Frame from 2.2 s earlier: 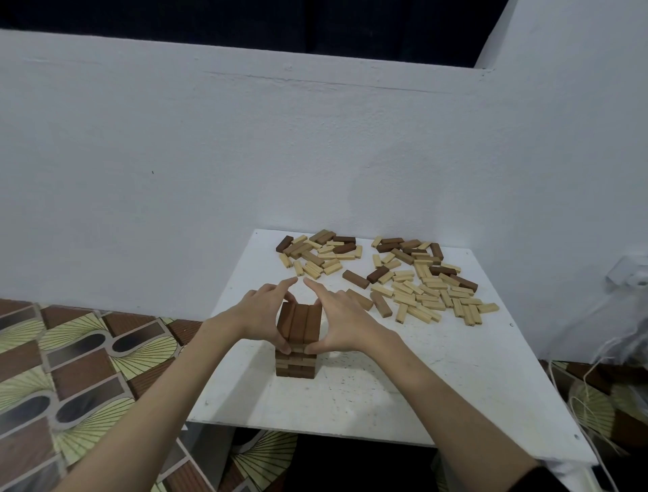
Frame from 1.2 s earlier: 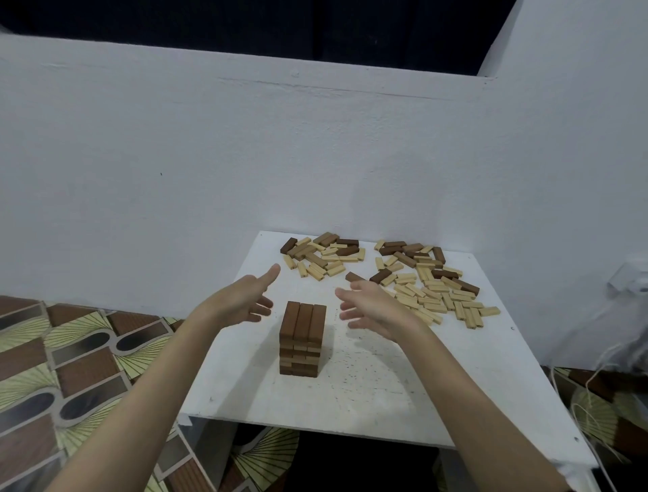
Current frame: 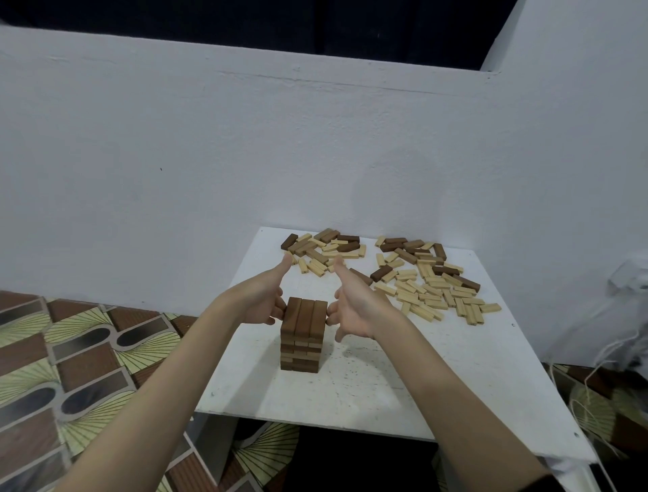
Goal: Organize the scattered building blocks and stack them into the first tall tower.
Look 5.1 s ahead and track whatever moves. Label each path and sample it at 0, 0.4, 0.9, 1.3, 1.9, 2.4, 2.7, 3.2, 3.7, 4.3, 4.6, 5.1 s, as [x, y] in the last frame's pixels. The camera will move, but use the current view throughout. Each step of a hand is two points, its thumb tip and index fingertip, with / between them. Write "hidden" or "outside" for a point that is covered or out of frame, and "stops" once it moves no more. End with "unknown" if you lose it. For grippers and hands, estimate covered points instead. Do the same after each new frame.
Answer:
brown wooden block: [361, 276] [361, 276] [361, 276] [361, 276] [361, 276] [361, 276] [361, 276] [361, 276] [361, 276] [358, 277] [368, 300] [372, 294]
tan-brown wooden block: [362, 297] [362, 297] [362, 297] [362, 297] [362, 297] [362, 297] [362, 297] [362, 297] [367, 303] [372, 311] [375, 315] [366, 318]
medium brown wooden block: [384, 301] [384, 301] [384, 301] [384, 301] [384, 301] [384, 301] [384, 301] [384, 301] [384, 301] [395, 291] [407, 285] [386, 294]
left hand: [294, 253]/[280, 293] [295, 252]/[281, 292] [300, 345]/[296, 273] [308, 347]/[310, 273] [306, 348]/[309, 271] [297, 346]/[302, 271] [330, 319]/[315, 267] [385, 290]/[381, 269] [373, 299]/[373, 290] [369, 289]/[366, 276] [364, 306]/[366, 289] [356, 327]/[358, 313]
right hand: [335, 255]/[341, 285] [337, 253]/[340, 283] [313, 342]/[336, 258] [305, 351]/[319, 256] [308, 349]/[318, 258] [308, 348]/[318, 257] [342, 352]/[349, 268] [401, 320]/[398, 305] [396, 315]/[387, 307] [392, 295]/[402, 283] [399, 299]/[400, 295] [373, 302]/[387, 303]

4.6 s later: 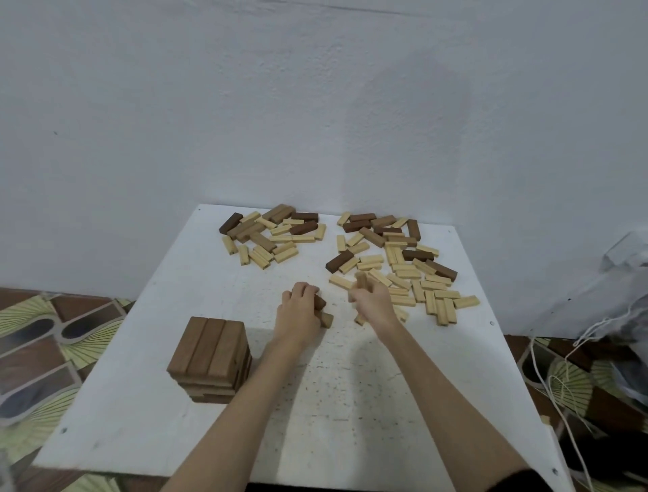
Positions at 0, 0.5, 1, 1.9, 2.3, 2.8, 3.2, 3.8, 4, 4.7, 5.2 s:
brown wooden block: [316, 300] [318, 296] [344, 359] [333, 363] [331, 364] [331, 365] [333, 359] stops
tan-brown wooden block: [323, 319] [310, 325] [342, 384] [329, 379] [328, 379] [328, 380] [333, 374] [332, 370] stops
medium brown wooden block: [362, 282] [334, 295] [369, 358] [360, 394] [346, 397] [336, 394] [332, 388] [333, 383] stops
left hand: [310, 309]/[315, 285] [298, 336]/[301, 318] [329, 386]/[326, 349] [315, 388]/[319, 345] [308, 383]/[318, 348] [328, 406]/[311, 343] [322, 398]/[308, 340] [322, 393]/[308, 344] [321, 392]/[306, 344] [321, 380]/[303, 344] [318, 380]/[304, 346]
right hand: [353, 299]/[353, 296] [320, 305]/[335, 307] [356, 367]/[356, 362] [370, 403]/[360, 383] [346, 412]/[350, 385] [345, 417]/[360, 355] [353, 402]/[359, 352] [356, 379]/[358, 344] [355, 379]/[357, 347] [356, 375]/[359, 351] [355, 376]/[356, 354]

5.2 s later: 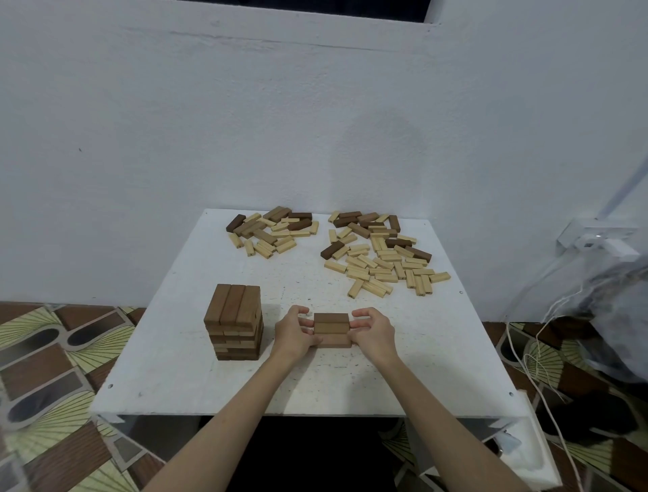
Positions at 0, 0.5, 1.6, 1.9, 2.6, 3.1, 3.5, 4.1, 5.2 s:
brown wooden block: [331, 319] [332, 318] [332, 314] [336, 300] [321, 273] [273, 270] [243, 279] [232, 286] [232, 287]
tan-brown wooden block: [331, 329] [332, 328] [333, 324] [336, 311] [320, 283] [273, 280] [245, 291] [233, 298] [235, 298]
medium brown wooden block: [333, 340] [334, 340] [335, 337] [338, 324] [322, 297] [275, 294] [245, 305] [232, 312] [238, 310]
left hand: [321, 338]/[308, 313] [322, 337]/[307, 313] [323, 333]/[308, 308] [325, 321]/[310, 293] [309, 294]/[295, 261] [261, 291]/[247, 257] [229, 304]/[218, 267] [214, 309]/[207, 273] [221, 332]/[232, 245]
right hand: [351, 335]/[351, 317] [351, 333]/[354, 317] [352, 330]/[353, 314] [354, 317]/[358, 302] [342, 288]/[347, 273] [293, 283]/[300, 268] [265, 294]/[272, 277] [254, 301]/[261, 284] [239, 332]/[244, 236]

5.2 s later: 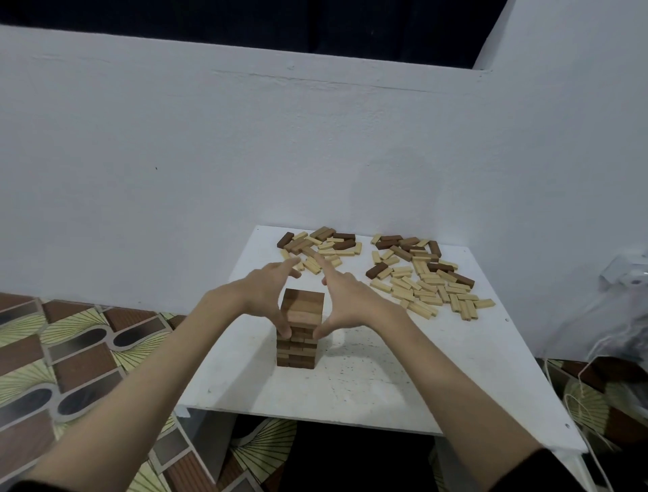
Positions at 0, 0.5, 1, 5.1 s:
left hand: [293, 337]/[301, 258] [297, 339]/[306, 263] [297, 339]/[306, 266] [265, 278]/[273, 271]
right hand: [310, 338]/[315, 251] [305, 341]/[310, 253] [307, 340]/[309, 255] [351, 296]/[348, 288]

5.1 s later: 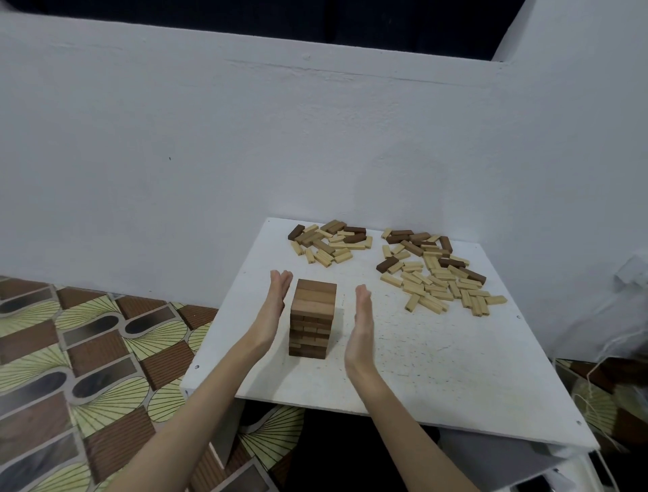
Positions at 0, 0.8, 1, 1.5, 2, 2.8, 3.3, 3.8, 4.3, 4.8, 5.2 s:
bunch of pale wooden blocks: [436, 287] [436, 287] [436, 287] [439, 282] [414, 288] [394, 283] [387, 290] [378, 296] [369, 299] stops
left hand: [281, 267]/[288, 262] [421, 286]/[415, 262] [425, 298]/[419, 281] [417, 289]/[416, 280] [409, 279]/[398, 272] [394, 284]/[381, 273] [414, 276]/[398, 260] [377, 277]/[370, 270] [402, 268]/[390, 255] [403, 278]/[401, 288] [399, 275]/[394, 284]
right hand: [366, 288]/[362, 280] [450, 303]/[444, 289] [470, 309]/[465, 298] [478, 296]/[481, 285] [433, 289]/[429, 275] [440, 277]/[438, 261] [422, 259]/[423, 252] [403, 270]/[399, 261] [401, 254]/[395, 250] [413, 239]/[414, 228] [398, 241]/[400, 230]

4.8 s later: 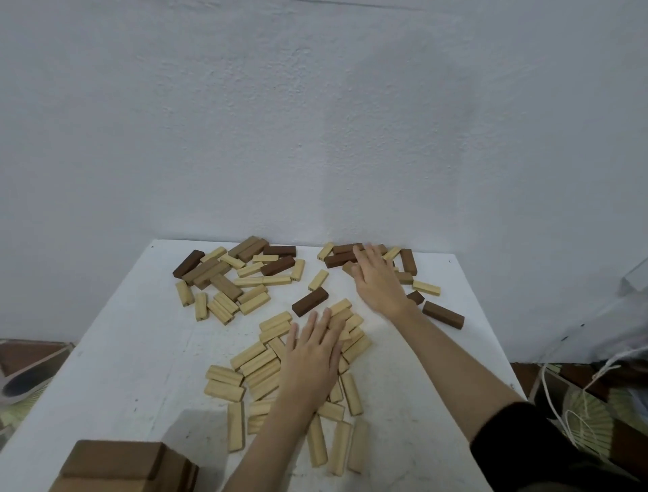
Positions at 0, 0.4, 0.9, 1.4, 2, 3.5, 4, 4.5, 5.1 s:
walnut brown wooden block: [443, 314] [443, 314] [443, 314] [472, 321] [448, 342] [462, 409] stops
dark brown wooden block: [414, 298] [414, 298] [423, 311] [434, 308] [436, 314] stops
reddish dark brown wooden block: [347, 249] [342, 254] [347, 296] [364, 303] [397, 358] [401, 399] [379, 464] outside [358, 488]
dark brown wooden block: [340, 260] [333, 264] [344, 309] [362, 314] [395, 373] [396, 427] outside outside outside
tan-brown wooden block: [350, 269] [357, 292] [366, 324] [389, 331] [415, 390] [426, 457] [409, 444] [381, 462] [382, 475]
medium brown wooden block: [379, 251] [370, 253] [378, 276] [388, 303] [424, 363] [432, 413] stops
dark brown wooden block: [380, 265] [383, 264] [394, 292] [404, 306] stops
olive-tan wooden block: [403, 278] [403, 278] [413, 295] [419, 293] stops
left hand: [338, 336]/[340, 341] [332, 331]/[332, 334] [325, 333]/[316, 301] [394, 334]/[392, 306] [423, 394]/[406, 359] [393, 425]/[405, 387] outside/[376, 462] outside/[339, 421] outside/[339, 422]
right hand: [357, 263]/[360, 244] [338, 263]/[343, 244] [372, 312]/[369, 286] [422, 317]/[413, 299] [444, 351]/[439, 336] [434, 481]/[437, 465] [404, 456]/[408, 422] [391, 457]/[391, 411] outside/[367, 409]

